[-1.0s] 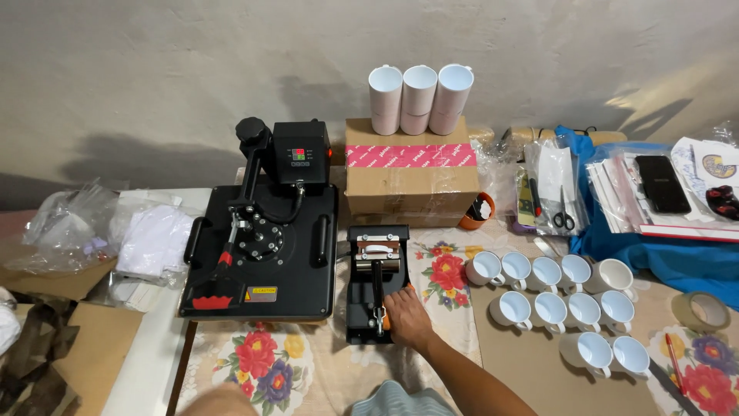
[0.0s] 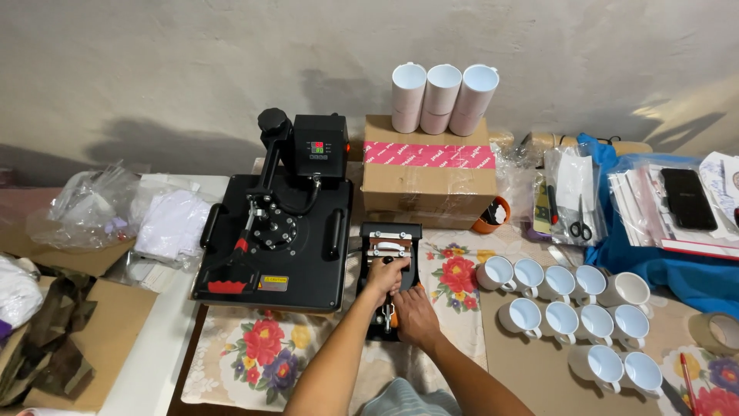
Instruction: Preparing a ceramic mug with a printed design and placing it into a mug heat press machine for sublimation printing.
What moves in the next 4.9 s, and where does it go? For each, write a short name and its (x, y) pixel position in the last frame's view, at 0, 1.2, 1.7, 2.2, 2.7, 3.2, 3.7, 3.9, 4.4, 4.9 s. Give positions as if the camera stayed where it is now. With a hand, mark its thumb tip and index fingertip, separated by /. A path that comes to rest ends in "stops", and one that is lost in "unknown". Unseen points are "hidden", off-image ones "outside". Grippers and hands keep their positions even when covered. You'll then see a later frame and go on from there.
left hand: (410, 259)/(392, 271) (398, 256)/(392, 271) (397, 255)/(394, 272) (396, 255)/(393, 272) (397, 256)/(393, 273) (402, 256)/(389, 272) (394, 253)/(395, 270) stops

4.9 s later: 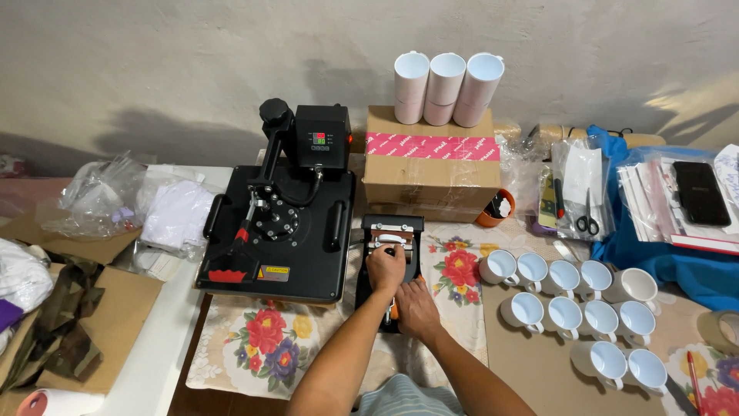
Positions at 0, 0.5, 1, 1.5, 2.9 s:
left hand: (396, 245)/(397, 258) (406, 247)/(405, 260) (410, 258)/(403, 260) (406, 252)/(396, 263) (400, 257)/(397, 266)

